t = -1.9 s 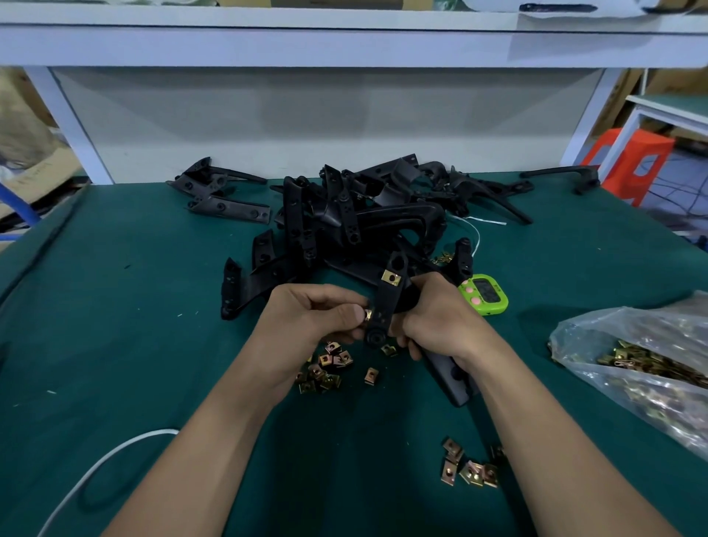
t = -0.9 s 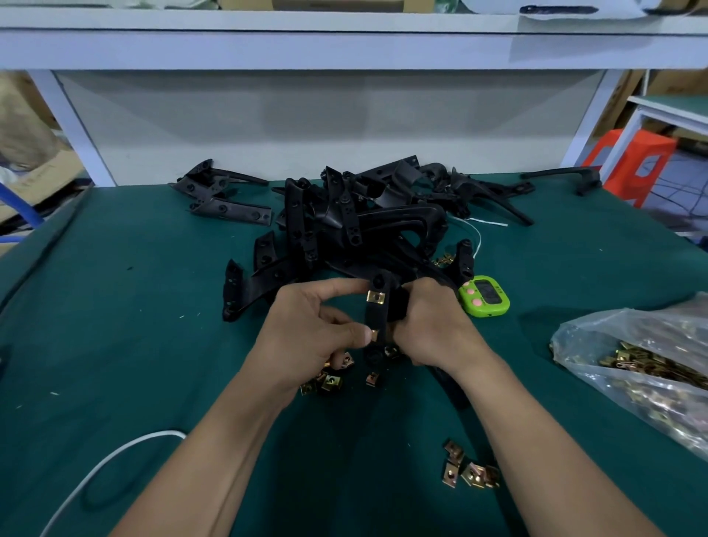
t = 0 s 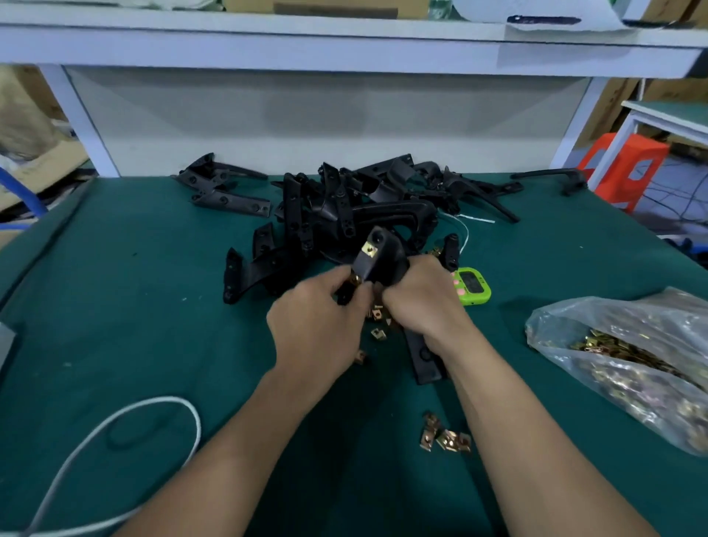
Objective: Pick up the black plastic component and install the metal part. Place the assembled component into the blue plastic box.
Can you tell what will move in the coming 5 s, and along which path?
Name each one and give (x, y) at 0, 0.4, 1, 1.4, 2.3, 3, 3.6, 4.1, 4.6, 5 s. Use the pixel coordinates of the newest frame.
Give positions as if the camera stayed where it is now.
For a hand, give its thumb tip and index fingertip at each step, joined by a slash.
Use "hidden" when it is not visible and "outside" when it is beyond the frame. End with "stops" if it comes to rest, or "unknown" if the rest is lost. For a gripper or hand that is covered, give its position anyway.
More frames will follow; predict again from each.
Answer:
black plastic handle component: (396, 288) (551, 313) outside hidden hidden hidden hidden hidden hidden hidden
black plastic handle component: hidden hidden hidden hidden (387, 209) (378, 191) (447, 275) (420, 272) (443, 288) (449, 283)
left hand: (369, 277)/(364, 294) (516, 267)/(484, 304) outside outside (377, 309)/(364, 285) (349, 295)/(359, 282) (414, 317)/(413, 276) (376, 275)/(378, 319) (391, 318)/(392, 307) (362, 301)/(378, 296)
right hand: (382, 290)/(391, 299) (526, 311)/(519, 311) outside outside (372, 233)/(383, 238) (374, 197)/(366, 190) (467, 231)/(449, 240) (416, 261)/(411, 260) (440, 248)/(444, 264) (436, 249)/(441, 256)

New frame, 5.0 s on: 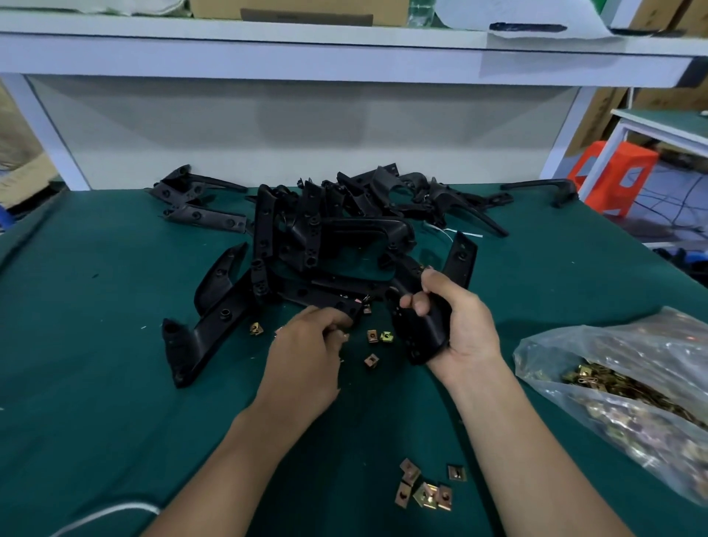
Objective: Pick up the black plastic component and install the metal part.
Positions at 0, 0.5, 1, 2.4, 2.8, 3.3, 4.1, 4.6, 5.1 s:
black plastic handle component: (429, 310) (424, 315) (425, 323) (401, 298) (425, 306) (411, 321) (394, 310) (383, 294) (368, 280)
brass clip nut: (410, 471) (410, 471) (411, 474) (351, 315) (327, 311) (354, 323) (337, 314) (336, 310) (329, 311)
left hand: (336, 329)/(354, 324) (340, 335)/(358, 344) (419, 477)/(431, 466) (343, 309)/(359, 321) (325, 307)/(322, 303) (359, 332)/(355, 313) (338, 312)/(337, 302) (335, 316)/(331, 300) (332, 314)/(333, 317)
right hand: (415, 273)/(420, 280) (397, 282)/(404, 295) (402, 284)/(411, 298) (356, 319)/(362, 315) (409, 275)/(392, 280) (393, 278)/(392, 300) (390, 280)/(376, 290) (404, 290)/(404, 270) (407, 287)/(430, 259)

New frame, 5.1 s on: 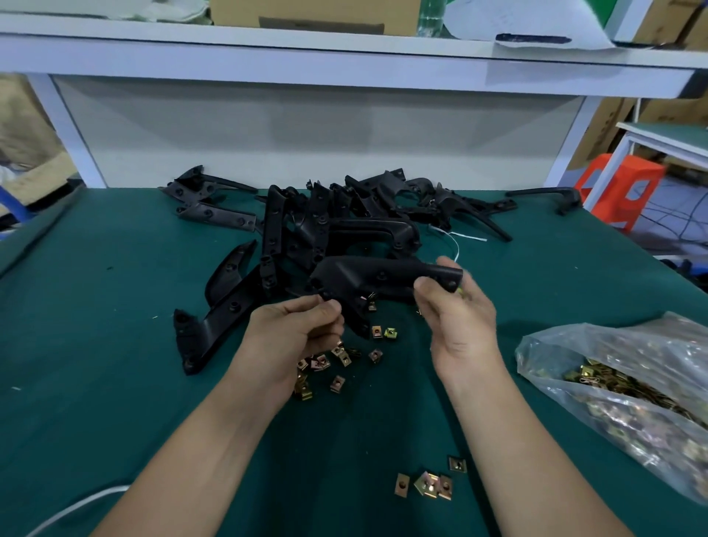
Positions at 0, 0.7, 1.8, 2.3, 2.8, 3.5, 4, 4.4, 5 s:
black plastic handle component: (374, 277) (394, 306) (392, 316) (380, 318) (376, 322) (380, 314) (366, 316) (377, 316) (412, 300)
brass clip nut: (335, 304) (339, 313) (354, 315) (339, 312) (339, 312) (347, 301) (330, 300) (341, 298) (392, 271)
left hand: (339, 307)/(339, 310) (345, 323)/(351, 300) (347, 309)/(341, 276) (331, 304)/(330, 286) (333, 309)/(335, 303) (354, 301)/(368, 306) (337, 304)/(345, 312) (358, 297)/(351, 318) (334, 295)/(352, 300)
right hand: (412, 283)/(435, 257) (418, 330)/(395, 308) (411, 329)/(394, 314) (375, 330)/(388, 320) (398, 333)/(394, 330) (389, 326)/(389, 321) (386, 329)/(383, 328) (377, 326)/(382, 311) (403, 308)/(418, 312)

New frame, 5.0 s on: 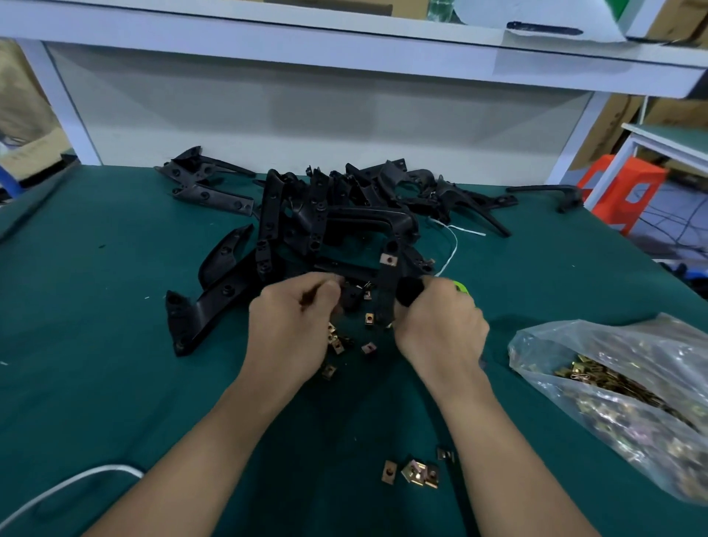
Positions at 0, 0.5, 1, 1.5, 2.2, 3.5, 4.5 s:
black plastic handle component: (407, 290) (436, 283) (455, 343) (410, 312) (428, 309) (415, 322) (403, 295)
brass clip nut: (388, 260) (426, 249) (429, 308) (419, 298) (405, 285) (385, 305) (371, 284)
brass clip nut: hidden hidden hidden (388, 356) (386, 325) (392, 347) (368, 321)
left hand: (329, 282)/(347, 287) (357, 325)/(366, 319) (371, 353)/(381, 336) (387, 362)/(398, 336) (381, 335)/(389, 314) (389, 364)/(393, 335) (375, 314)/(374, 314)
right hand: (398, 298)/(413, 302) (428, 292)/(436, 301) (449, 386)/(476, 372) (402, 346)/(411, 366) (427, 324)/(428, 303) (449, 321)/(422, 308) (398, 312)/(406, 297)

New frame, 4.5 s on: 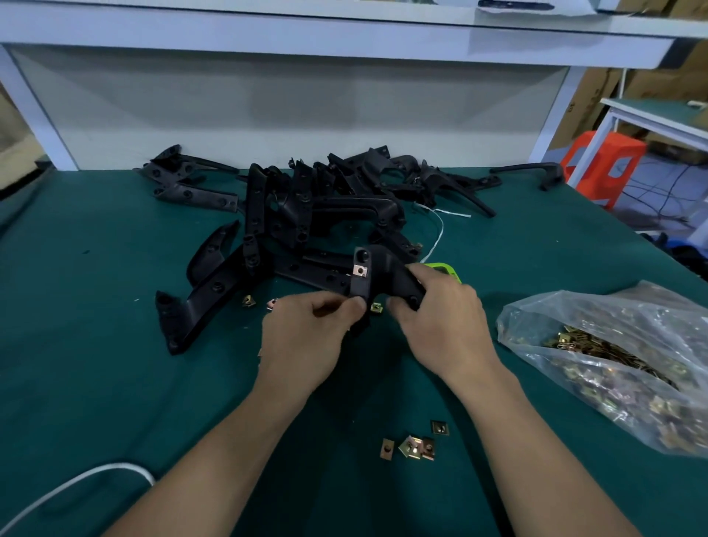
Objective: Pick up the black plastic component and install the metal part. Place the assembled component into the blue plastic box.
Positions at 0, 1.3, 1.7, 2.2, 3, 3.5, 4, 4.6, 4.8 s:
black plastic handle component: (392, 279) (610, 310) outside hidden hidden hidden hidden hidden hidden
black plastic handle component: (354, 259) hidden hidden hidden (353, 257) (343, 207) (328, 249) (427, 277) (389, 325)
brass clip nut: (360, 270) hidden outside hidden hidden hidden hidden hidden hidden
left hand: (365, 299)/(364, 300) (568, 247)/(560, 259) outside outside (347, 293)/(346, 260) (345, 284)/(335, 240) (307, 247)/(310, 257) (307, 240)/(342, 235) (363, 270)/(376, 259)
right hand: (388, 296)/(395, 281) (633, 370)/(615, 319) outside outside/(691, 254) (352, 244)/(372, 199) (371, 199)/(379, 179) (391, 276)/(381, 259) (415, 251)/(418, 246) (362, 298)/(368, 282)

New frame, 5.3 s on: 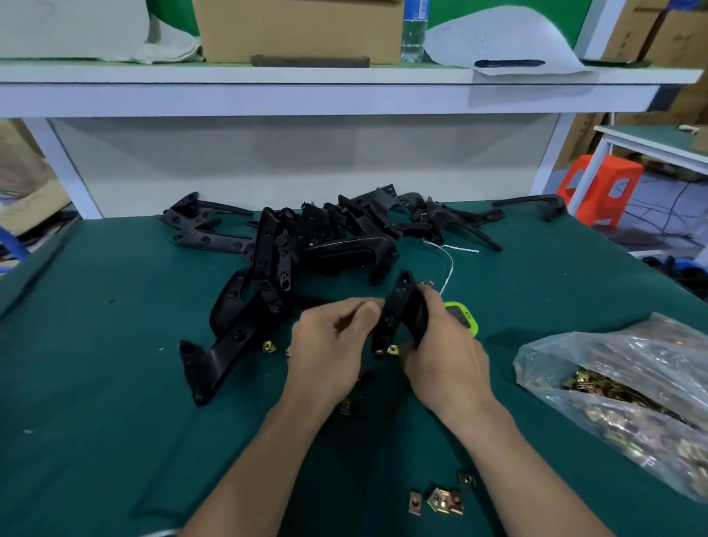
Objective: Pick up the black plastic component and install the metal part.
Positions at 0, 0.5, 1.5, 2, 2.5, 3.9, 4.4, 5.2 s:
black plastic handle component: (412, 316) (410, 333) (402, 341) (408, 339) (414, 337) (407, 346) (417, 345) (408, 346)
brass clip nut: hidden hidden hidden (362, 356) (363, 358) (366, 374) (369, 386) (325, 329)
left hand: (372, 304)/(389, 299) (325, 364)/(335, 316) (348, 348)/(352, 345) (355, 354)/(359, 354) (364, 360)/(370, 359) (353, 370)/(363, 384) (365, 377)/(374, 387) (320, 334)/(326, 322)
right hand: (407, 345)/(413, 291) (406, 342)/(407, 348) (394, 357)/(389, 353) (364, 366)/(360, 357) (357, 358)/(371, 354) (369, 372)/(374, 374) (372, 388)/(374, 374) (387, 369)/(393, 374)

